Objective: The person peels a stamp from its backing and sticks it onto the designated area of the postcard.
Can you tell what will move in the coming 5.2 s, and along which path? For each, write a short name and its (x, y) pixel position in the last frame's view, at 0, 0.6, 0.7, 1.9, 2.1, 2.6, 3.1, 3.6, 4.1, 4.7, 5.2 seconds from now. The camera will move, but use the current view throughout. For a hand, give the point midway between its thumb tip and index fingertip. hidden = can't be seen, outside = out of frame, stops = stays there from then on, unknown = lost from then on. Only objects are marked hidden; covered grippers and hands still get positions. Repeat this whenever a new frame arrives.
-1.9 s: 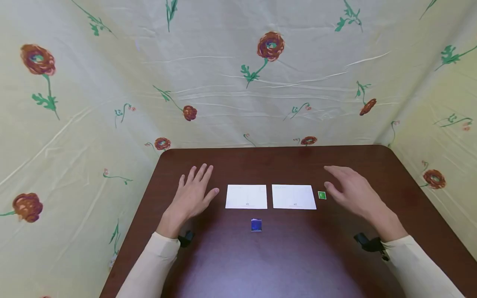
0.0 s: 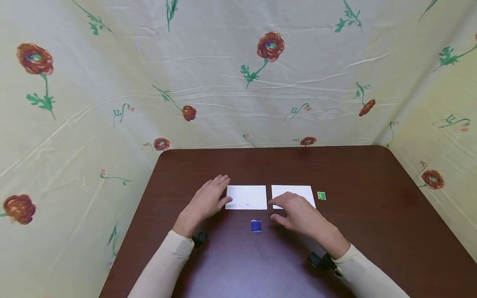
blue stamp: (256, 225) (256, 225) (256, 225) (254, 224) (254, 225) (255, 226) (252, 225) (253, 220) (252, 215) (251, 211) (252, 207)
right hand: (263, 210) (257, 217) (256, 219) (249, 224) (250, 224) (251, 222) (250, 220) (251, 214) (249, 210) (248, 206) (249, 202)

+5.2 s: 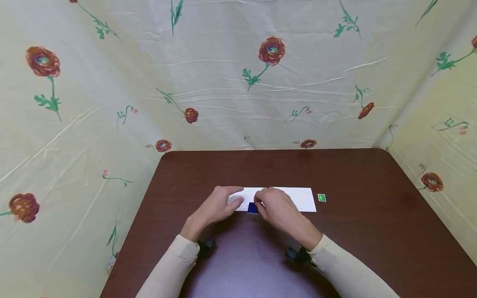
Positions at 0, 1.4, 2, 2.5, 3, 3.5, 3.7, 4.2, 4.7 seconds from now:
left hand: (236, 194) (243, 204) (244, 201) (243, 204) stops

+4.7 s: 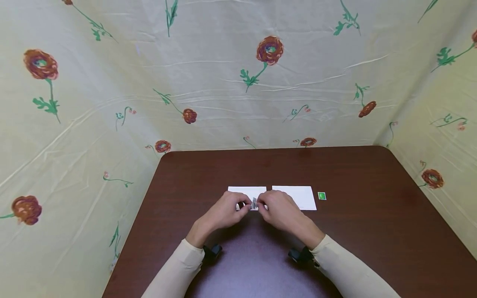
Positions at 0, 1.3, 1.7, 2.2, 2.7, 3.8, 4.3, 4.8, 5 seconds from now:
white stamp backing paper: (256, 204) (260, 206) (257, 215) (255, 225) (250, 230) (246, 233) stops
right hand: (252, 205) (260, 205) (257, 215) (253, 224) (251, 226) (250, 222) (245, 213) stops

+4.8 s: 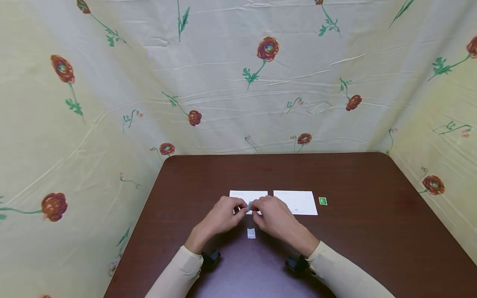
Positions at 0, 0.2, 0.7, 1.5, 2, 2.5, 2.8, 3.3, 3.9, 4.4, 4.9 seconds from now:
blue stamp: (250, 205) (251, 206) (249, 205) (249, 205) (247, 204) (248, 204) (249, 201) (253, 198) (257, 189) (261, 189) (262, 192)
right hand: (247, 211) (247, 210) (245, 209) (244, 207) (245, 205) (246, 201) (247, 197) (251, 194) (255, 186) (258, 187) (260, 191)

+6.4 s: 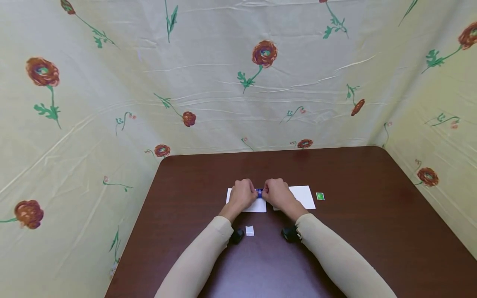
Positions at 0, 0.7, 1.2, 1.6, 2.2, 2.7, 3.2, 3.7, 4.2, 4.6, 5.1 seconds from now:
left hand: (248, 192) (250, 192) (249, 193) (247, 191) (247, 179) (260, 183) (269, 193) (271, 196) stops
right hand: (258, 192) (256, 193) (256, 193) (256, 191) (267, 182) (281, 176) (294, 178) (311, 192) (314, 195) (316, 193) (311, 193)

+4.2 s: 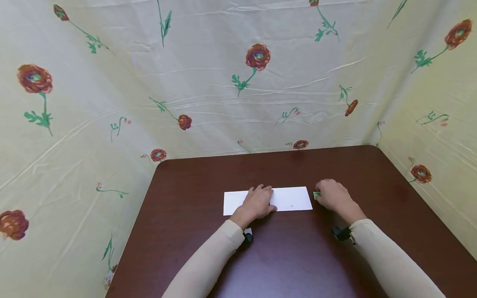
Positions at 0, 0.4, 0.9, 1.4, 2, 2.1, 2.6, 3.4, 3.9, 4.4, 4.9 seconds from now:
green stamp: (317, 195) (318, 196) (314, 197) (304, 198) (296, 198) (294, 199) (290, 199) (287, 200) stops
left hand: (268, 199) (267, 199) (267, 198) (267, 196) (282, 195) (283, 197) (279, 197) (277, 199) stops
right hand: (311, 195) (312, 193) (308, 193) (299, 196) (290, 196) (289, 197) (287, 197) (282, 201) stops

